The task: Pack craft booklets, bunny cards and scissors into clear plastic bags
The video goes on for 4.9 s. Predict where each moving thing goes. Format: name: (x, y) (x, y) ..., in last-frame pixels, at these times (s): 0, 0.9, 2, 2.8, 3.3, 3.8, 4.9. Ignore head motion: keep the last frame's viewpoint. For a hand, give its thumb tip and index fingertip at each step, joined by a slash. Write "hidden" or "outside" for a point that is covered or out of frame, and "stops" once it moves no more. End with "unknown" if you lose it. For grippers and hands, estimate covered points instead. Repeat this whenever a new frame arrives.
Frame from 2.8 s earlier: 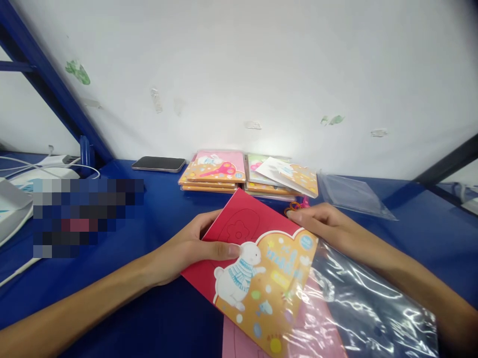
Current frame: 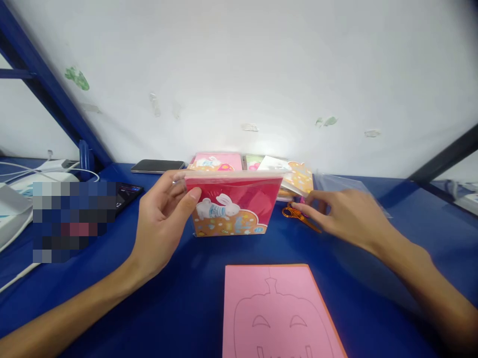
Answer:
red craft booklet with bunny card: (233, 206) (227, 209) (231, 210) (230, 210) (233, 229) (229, 231) (230, 236)
clear plastic bag: (233, 203) (227, 206) (231, 207) (230, 206) (233, 227) (229, 229) (230, 236)
orange scissors: (297, 215) (307, 178) (246, 164) (226, 220) (216, 245) (215, 245) (217, 249)
left hand: (202, 189)/(203, 176) (203, 193)/(202, 177) (204, 200)/(202, 177) (207, 203)/(203, 181) (214, 205)/(208, 190) (200, 200)/(198, 209) (205, 211)/(213, 208)
right hand: (296, 207)/(310, 212) (309, 193)/(315, 206) (236, 175)/(247, 185) (253, 170)/(255, 162) (256, 196)/(258, 196) (250, 196)/(245, 196) unknown

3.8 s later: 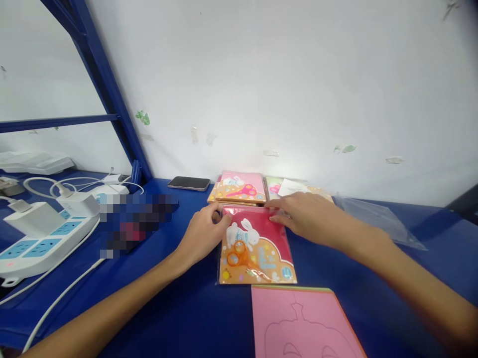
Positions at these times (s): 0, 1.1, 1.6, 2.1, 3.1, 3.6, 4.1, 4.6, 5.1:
left hand: (232, 215)/(229, 223) (233, 225)/(239, 223) (243, 230)/(239, 220) (241, 230)/(239, 222) (245, 238)/(246, 227) (247, 240)/(249, 225) (247, 237)/(251, 227) (236, 224)/(239, 230) (235, 226)/(236, 217)

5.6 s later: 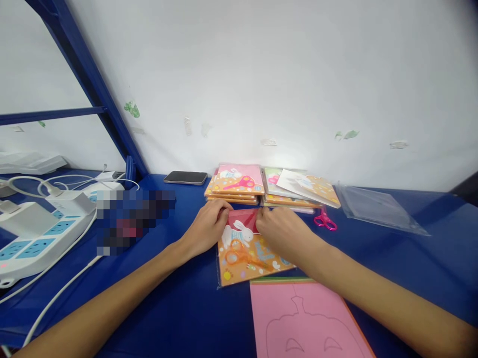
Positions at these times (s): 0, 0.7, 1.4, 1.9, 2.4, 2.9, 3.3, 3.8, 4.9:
red craft booklet with bunny card: (251, 246) (249, 243) (244, 182) (237, 175) stops
clear plastic bag: (251, 246) (249, 243) (244, 182) (237, 175) stops
orange scissors: (241, 257) (237, 256) (232, 191) (230, 178) stops
pink pumpkin craft booklet: (307, 325) (307, 325) (307, 325) (307, 325) (322, 340) (326, 300) (275, 217) (274, 229) (279, 232)
folded orange bunny card: (308, 187) (308, 187) (308, 187) (308, 187) (308, 187) (308, 187) (308, 187) (308, 187) (333, 190)
left hand: (227, 209)/(233, 214) (233, 205)/(230, 206) (193, 176)/(200, 177) (226, 204)/(228, 213) (271, 282)/(286, 267) (268, 255)/(272, 227) (247, 216)/(252, 205) (263, 233)/(262, 215) (265, 234)/(264, 234)
right hand: (268, 225)/(264, 232) (266, 208)/(264, 208) (260, 184)/(264, 194) (295, 174)/(303, 197) unknown

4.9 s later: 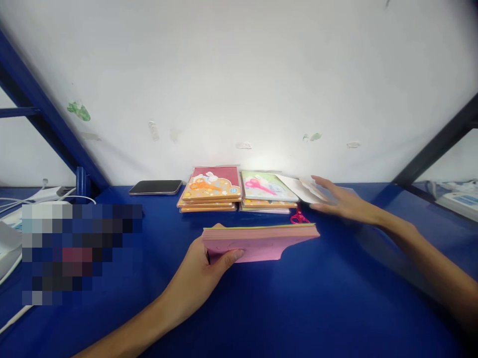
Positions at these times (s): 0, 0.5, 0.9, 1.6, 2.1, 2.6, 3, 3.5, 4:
pink pumpkin craft booklet: (255, 243) (246, 243) (232, 223) (237, 234) (247, 257) (244, 272) (246, 292) (248, 270) (262, 234)
folded orange bunny card: (306, 190) (306, 187) (321, 185) (311, 206) (294, 240) (292, 252) (292, 273) (289, 268) (285, 242)
left hand: (244, 245)/(243, 245) (243, 247)/(244, 231) (231, 233)/(233, 218) (235, 239)/(238, 226) (247, 257)/(249, 240) (245, 264)/(246, 251) (251, 283)/(258, 250) (209, 216)/(228, 223) (237, 251)/(243, 226)
right hand: (313, 206)/(314, 178) (322, 183)/(315, 179) (368, 161)/(334, 161) (359, 163)/(319, 155) (322, 189)/(279, 208) (286, 237)/(271, 213) (281, 251)/(263, 221) (276, 249)/(266, 245) (280, 241)/(269, 228)

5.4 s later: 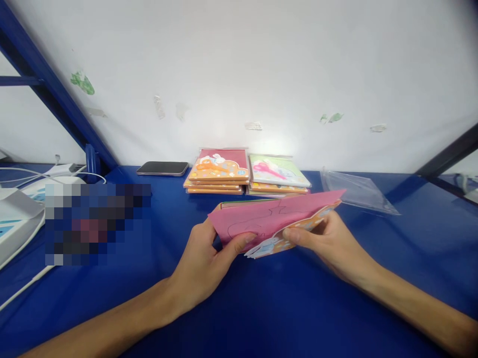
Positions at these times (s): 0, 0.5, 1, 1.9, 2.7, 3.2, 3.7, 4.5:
pink pumpkin craft booklet: (273, 221) (273, 221) (275, 221) (272, 220) (272, 224) (261, 222) stops
folded orange bunny card: (291, 234) (290, 231) (291, 229) (291, 231) (289, 230) (281, 228) stops
clear plastic bag: (358, 191) (358, 191) (358, 191) (358, 191) (358, 191) (353, 187) (348, 188) (342, 195)
left hand: (254, 233)/(253, 222) (248, 231)/(246, 221) (243, 228)/(247, 212) (244, 231)/(246, 209) (251, 234)/(246, 209) (247, 229)/(237, 203) (246, 228)/(238, 201) (251, 225)/(238, 197)
right hand: (280, 231)/(273, 218) (279, 227)/(271, 211) (281, 225)/(278, 220) (299, 220)/(338, 183) (284, 233)/(270, 212) (352, 173)/(365, 171) (363, 177)/(371, 168) (352, 162)/(359, 152)

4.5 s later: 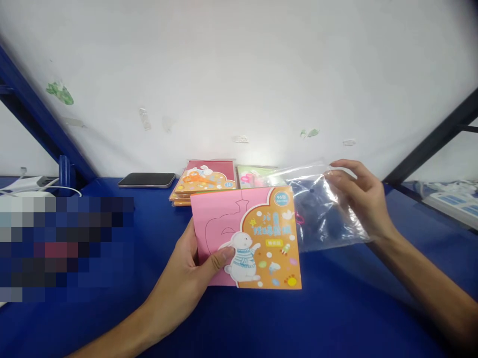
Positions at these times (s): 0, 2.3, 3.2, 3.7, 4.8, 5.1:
pink pumpkin craft booklet: (245, 239) (227, 228) (229, 229) (230, 229) (236, 270) (240, 276)
folded orange bunny card: (265, 242) (244, 226) (246, 227) (247, 227) (247, 286) (246, 297)
clear plastic bag: (321, 207) (302, 215) (300, 217) (287, 222) (324, 308) (296, 311)
left hand: (237, 242)/(225, 212) (224, 225)/(213, 205) (229, 232)/(218, 204) (231, 231)/(219, 204) (226, 242)/(233, 221) (235, 253)/(244, 236)
right hand: (327, 176)/(333, 168) (307, 185)/(288, 191) (307, 183)/(290, 190) (295, 193)/(278, 203) (307, 199)/(283, 247) (276, 273)/(262, 279)

